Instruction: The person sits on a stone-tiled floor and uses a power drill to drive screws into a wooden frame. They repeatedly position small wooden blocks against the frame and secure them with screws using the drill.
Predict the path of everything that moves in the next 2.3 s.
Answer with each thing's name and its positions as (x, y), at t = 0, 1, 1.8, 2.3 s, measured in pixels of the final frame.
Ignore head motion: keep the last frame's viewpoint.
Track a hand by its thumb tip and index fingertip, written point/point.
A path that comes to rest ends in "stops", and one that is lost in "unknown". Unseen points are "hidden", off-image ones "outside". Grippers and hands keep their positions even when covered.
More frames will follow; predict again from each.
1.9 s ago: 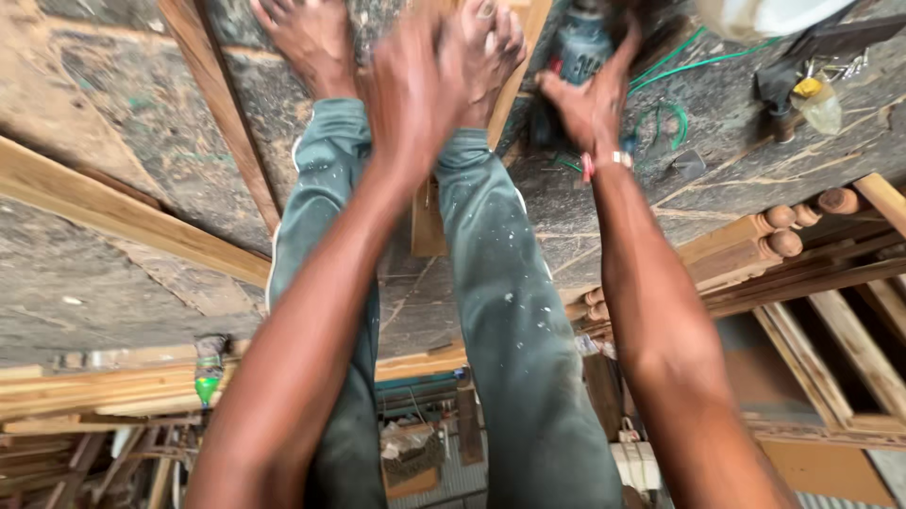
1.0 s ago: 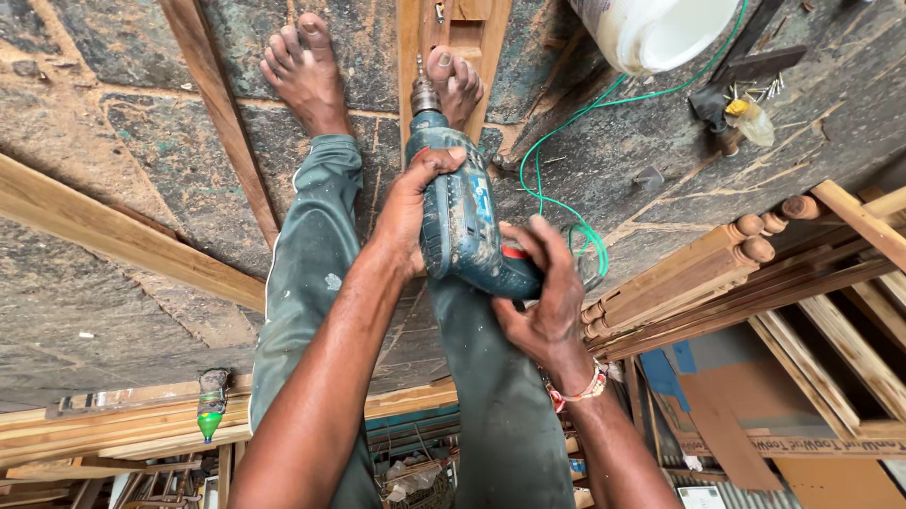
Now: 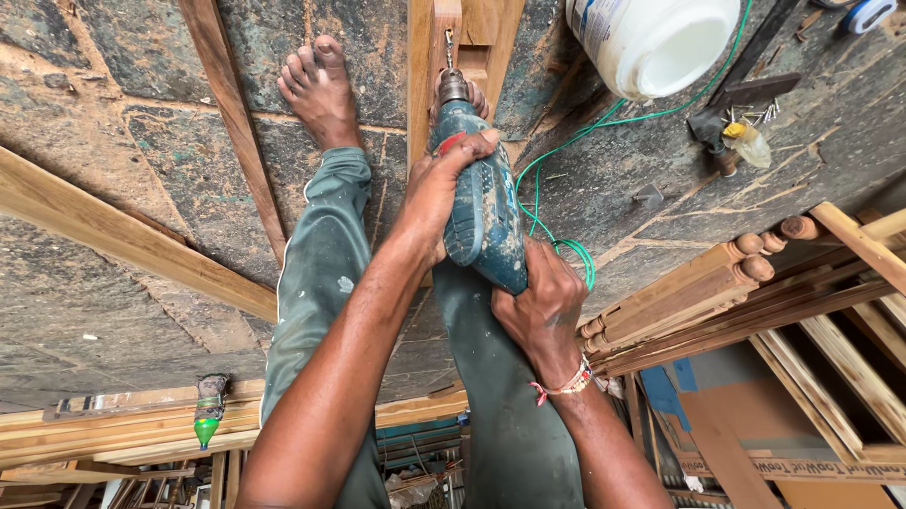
blue corded power drill: (478, 198) (482, 180) (485, 162) (497, 152)
left hand: (489, 138)/(488, 145) (481, 106)/(493, 113) (472, 90)/(488, 92) (480, 71)/(496, 76)
right hand: (513, 270)/(518, 234) (518, 248)/(531, 234) (525, 240)/(544, 216) (538, 228)/(561, 202)

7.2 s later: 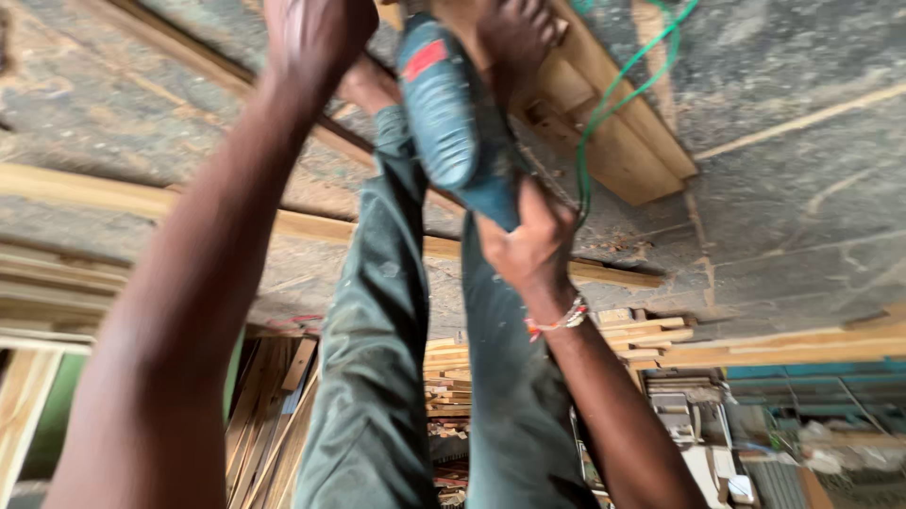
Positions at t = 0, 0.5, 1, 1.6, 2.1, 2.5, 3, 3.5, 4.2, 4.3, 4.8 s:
blue corded power drill: (450, 120) (485, 215) (479, 245) (463, 241) (448, 238) (462, 216) (458, 176) (431, 137) (420, 117) stops

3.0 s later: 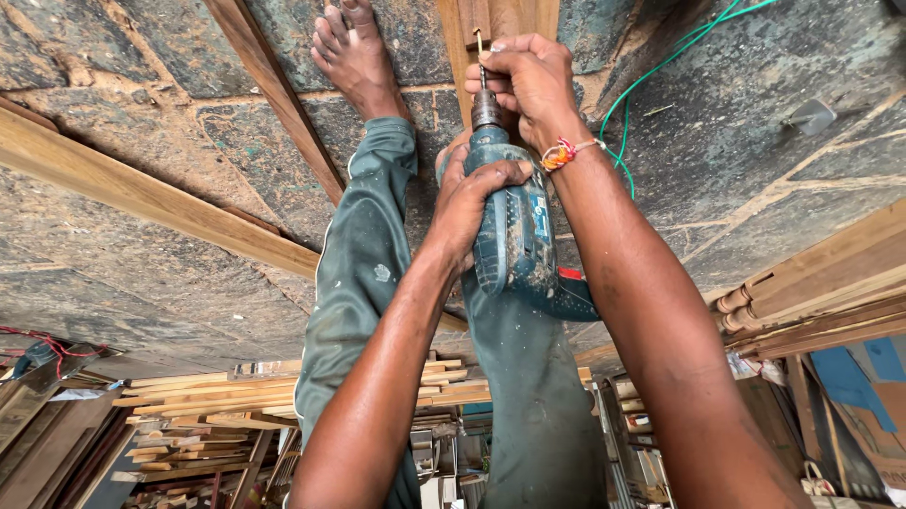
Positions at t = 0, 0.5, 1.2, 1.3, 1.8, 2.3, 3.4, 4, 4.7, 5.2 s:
blue corded power drill: (512, 223) (526, 193) (535, 178) (540, 180) (542, 181) (541, 171) (551, 157) (535, 159) (546, 206) (543, 188)
metal screw: (480, 42) (497, 25) (497, 25) (497, 25) (497, 25) (497, 25) (497, 25) hidden hidden hidden
left hand: (513, 169)/(492, 141) (527, 131)/(528, 122) (543, 153)/(479, 83) (549, 148)/(489, 76) (546, 149)/(492, 76) (548, 133)/(495, 58) (560, 118)/(497, 57) (533, 119)/(486, 64) (576, 139)/(554, 101) unknown
right hand: (492, 58)/(497, 47) (551, 171)/(582, 161) (560, 266)/(586, 229) (563, 265)/(590, 221) (568, 265)/(592, 224) (571, 251)/(593, 223) (584, 237)/(610, 209) (568, 245)/(595, 202) (532, 272)/(566, 242) (527, 269)/(550, 251)

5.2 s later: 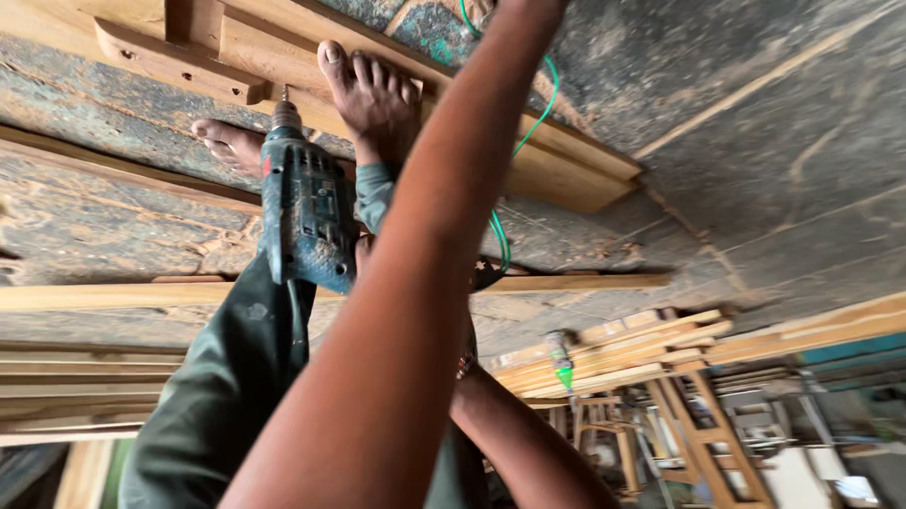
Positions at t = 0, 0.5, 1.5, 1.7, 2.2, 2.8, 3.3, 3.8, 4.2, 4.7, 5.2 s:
blue corded power drill: (306, 212) (306, 214) (352, 328) (347, 333) (334, 338) (314, 335) (242, 275) (172, 228) (168, 202) (100, 215) (91, 212)
metal screw: hidden hidden (204, 218) (191, 224) (187, 214) (125, 195) (115, 103) (153, 70) (94, 77) outside outside
right hand: (369, 294)/(379, 264) (361, 285)/(368, 251) (407, 408)/(391, 374) (399, 413)/(384, 385) (382, 416)/(369, 389) (361, 420)/(346, 390) (286, 363)/(282, 352) (222, 320)/(215, 300) (222, 295)/(220, 277) (223, 298)/(212, 249) (198, 300)/(191, 248)

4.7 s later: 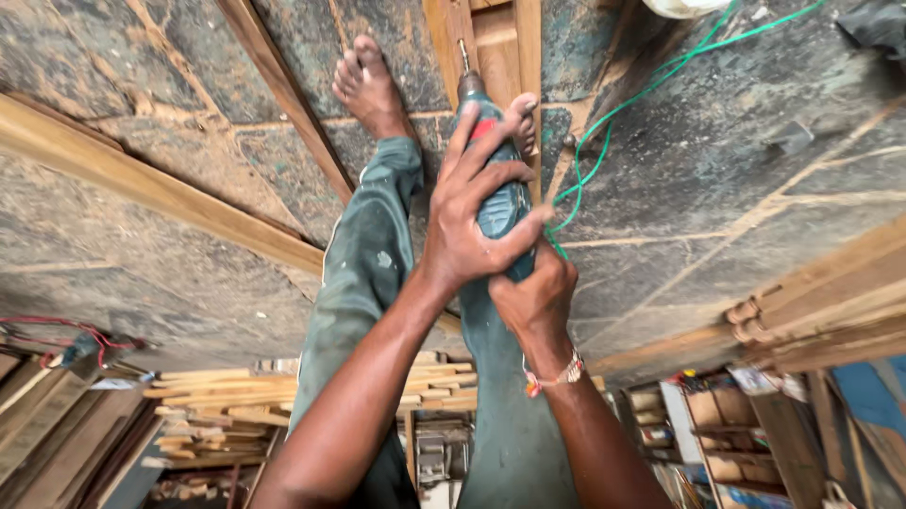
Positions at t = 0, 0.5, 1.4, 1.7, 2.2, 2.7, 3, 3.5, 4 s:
blue corded power drill: (495, 177) (497, 174) (492, 167) (490, 161) (487, 165) (490, 157) (484, 159) (468, 236) (438, 199)
left hand: (543, 214)/(524, 177) (530, 200)/(521, 175) (516, 185)/(511, 164) (505, 176)/(502, 153) (504, 179)/(500, 156) (506, 171)/(501, 147) (494, 171)/(489, 143) (439, 167)/(472, 160) (412, 130)/(455, 138)
right hand: (500, 258)/(514, 228) (504, 256)/(517, 224) (510, 247)/(530, 226) (510, 240)/(530, 220) (512, 239)/(533, 216) (515, 226)/(533, 211) (505, 235)/(529, 206) (503, 310)/(507, 263) (600, 15)/outside

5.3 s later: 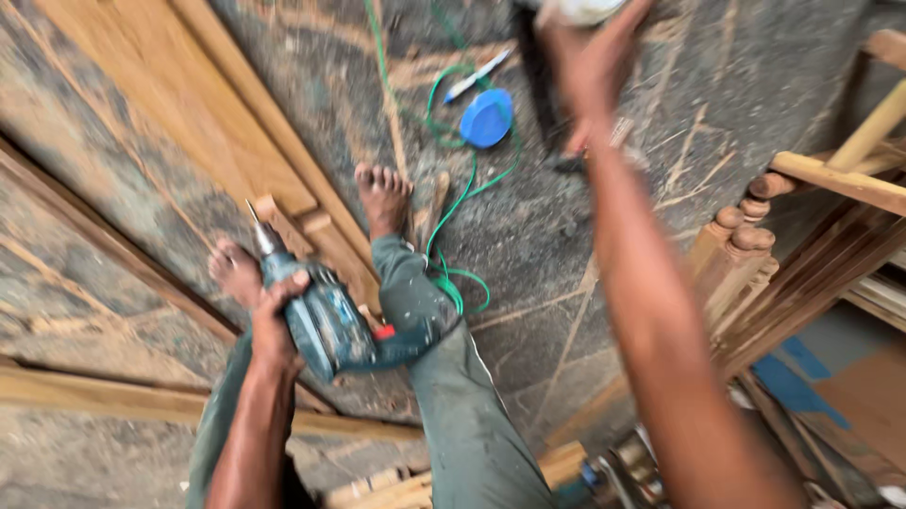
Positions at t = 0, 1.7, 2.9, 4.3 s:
blue corded power drill: (326, 322) (170, 166) (299, 138) outside
white plastic jar: (583, 10) outside outside hidden
left hand: (304, 279)/(322, 269) (94, 90)/(179, 104) (209, 58)/(235, 61) outside
right hand: (556, 17)/outside outside outside (166, 11)/outside

